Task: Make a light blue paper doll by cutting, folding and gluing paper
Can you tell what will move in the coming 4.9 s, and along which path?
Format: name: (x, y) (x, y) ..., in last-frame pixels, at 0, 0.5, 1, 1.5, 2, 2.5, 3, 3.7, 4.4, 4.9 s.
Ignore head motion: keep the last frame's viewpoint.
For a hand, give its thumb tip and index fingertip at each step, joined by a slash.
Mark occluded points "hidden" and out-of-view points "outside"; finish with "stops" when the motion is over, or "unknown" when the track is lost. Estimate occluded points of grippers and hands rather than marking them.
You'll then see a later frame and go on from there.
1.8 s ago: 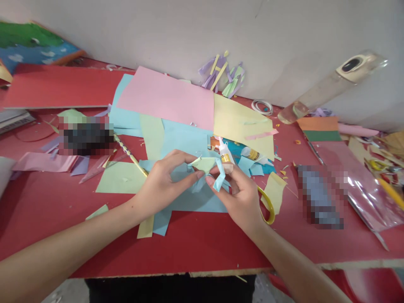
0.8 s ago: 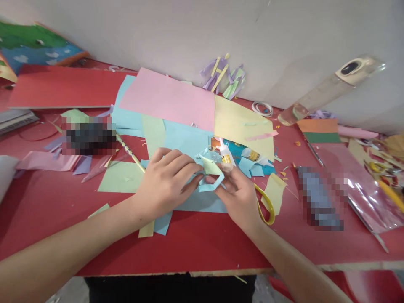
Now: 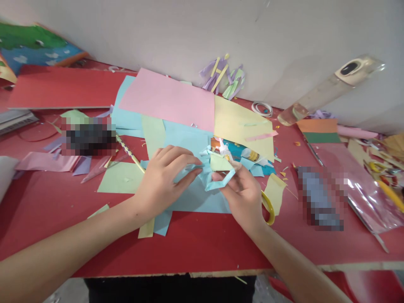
light blue and green paper doll: (217, 169) (218, 171) (216, 172) (213, 179) (214, 188) (212, 179) (210, 180) (209, 162) (205, 169) (207, 173)
left hand: (197, 168)/(200, 165) (199, 171)/(204, 170) (200, 174)/(207, 175) (198, 181)/(205, 187) (195, 185)/(211, 192) (199, 181)/(207, 180) (202, 176)/(202, 179) (193, 162)/(186, 156) (201, 171)/(200, 166) (199, 168)/(201, 166)
right hand: (212, 176)/(218, 166) (214, 177)/(218, 171) (215, 178)/(216, 174) (220, 186)/(220, 186) (223, 192)/(221, 194) (217, 189)/(219, 188) (222, 183)/(215, 173) (226, 165)/(226, 162) (222, 178)/(221, 177) (217, 178)/(220, 169)

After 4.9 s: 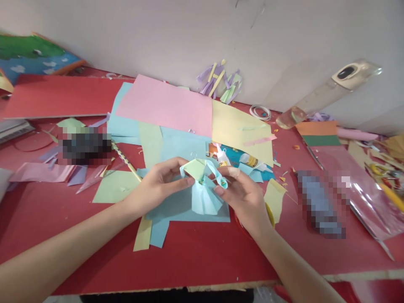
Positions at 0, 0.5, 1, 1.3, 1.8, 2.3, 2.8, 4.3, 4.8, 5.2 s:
left hand: (195, 178)/(197, 175) (188, 177)/(196, 163) (199, 192)/(202, 182) (194, 187)/(201, 185) (192, 189)/(201, 186) (188, 193)/(198, 193) (189, 191)/(201, 191) (198, 193)/(200, 197) (197, 195)/(197, 200) (199, 194)/(198, 196)
right hand: (214, 187)/(217, 178) (207, 189)/(210, 186) (206, 188)/(210, 185) (206, 187)/(207, 185) (205, 189)/(207, 185) (204, 191)/(204, 190) (209, 186)/(209, 181) (209, 190)/(213, 181) (207, 191)/(211, 187) (207, 190)/(211, 188)

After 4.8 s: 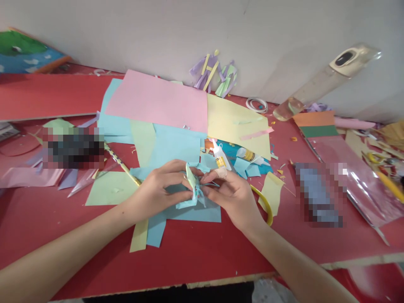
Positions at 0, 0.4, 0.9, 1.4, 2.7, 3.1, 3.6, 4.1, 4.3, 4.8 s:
left hand: (193, 192)/(193, 197) (194, 192)/(194, 193) (193, 190)/(194, 192) (193, 184)/(192, 185) (191, 186)/(187, 182) (191, 187)/(187, 186) (187, 188)/(186, 184) (191, 184)/(189, 181) (190, 184)/(190, 184) (191, 184)/(190, 190)
right hand: (203, 188)/(206, 184) (203, 186)/(206, 185) (203, 189)/(206, 185) (203, 187)/(204, 183) (203, 186)/(208, 171) (201, 187)/(203, 168) (201, 189)/(206, 172) (200, 189)/(204, 188) stops

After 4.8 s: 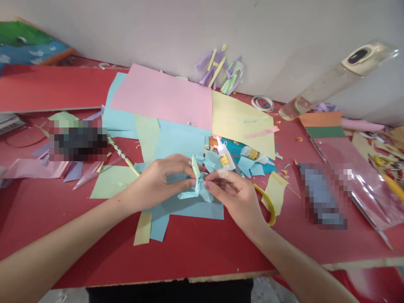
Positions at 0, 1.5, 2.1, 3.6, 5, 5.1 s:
left hand: (196, 181)/(195, 187) (198, 185)/(193, 193) (199, 185)/(192, 192) (194, 191)/(203, 191) (200, 186)/(193, 192) (199, 185)/(196, 192)

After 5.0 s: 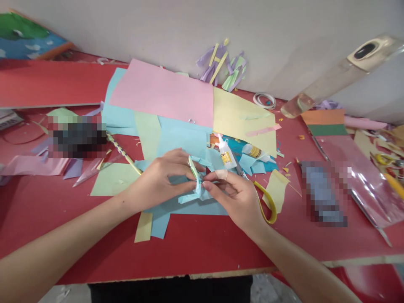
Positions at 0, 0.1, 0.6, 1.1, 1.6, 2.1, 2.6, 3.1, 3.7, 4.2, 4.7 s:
light blue and green paper doll: (198, 180) (198, 180) (200, 179) (208, 179) (212, 181) (213, 180) (210, 181) (209, 181) (208, 176) stops
left hand: (201, 184)/(194, 190) (201, 183)/(197, 189) (201, 183)/(198, 189) (193, 172)/(200, 166) (200, 180)/(203, 179) (197, 181)/(203, 177) (200, 177)/(201, 179) (202, 176)/(204, 175) (200, 174)/(199, 172) (202, 177)/(200, 178) (203, 177)/(201, 178)
right hand: (204, 183)/(205, 184) (204, 184)/(206, 184) (205, 184)/(206, 186) (212, 181)/(213, 179) (214, 183)/(215, 179) (214, 182)/(213, 176) (211, 184)/(212, 180) (211, 182)/(211, 181) (207, 180)/(210, 176) stops

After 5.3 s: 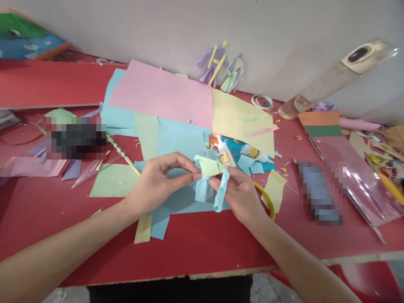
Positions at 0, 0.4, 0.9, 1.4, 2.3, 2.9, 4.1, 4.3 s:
light blue and green paper doll: (209, 178) (209, 177) (211, 179) (211, 178) (211, 176) (203, 167) (207, 173) (208, 175)
white glue bottle with yellow label: (253, 152) (253, 152) (253, 152) (253, 152) (253, 152) hidden (260, 167) (256, 169)
left hand: (201, 175)/(196, 174) (203, 175)/(199, 174) (203, 175)/(203, 175) (203, 175)/(203, 176) (205, 175)/(207, 179) (197, 168)/(196, 173) (198, 173)/(199, 179) (199, 174)/(201, 179)
right hand: (207, 181)/(210, 180) (209, 181)/(207, 176) (209, 183)/(210, 176) (209, 181)/(211, 170) (210, 181)/(212, 176) (247, 154)/(243, 151) (273, 166)/(264, 155) (268, 167)/(260, 156)

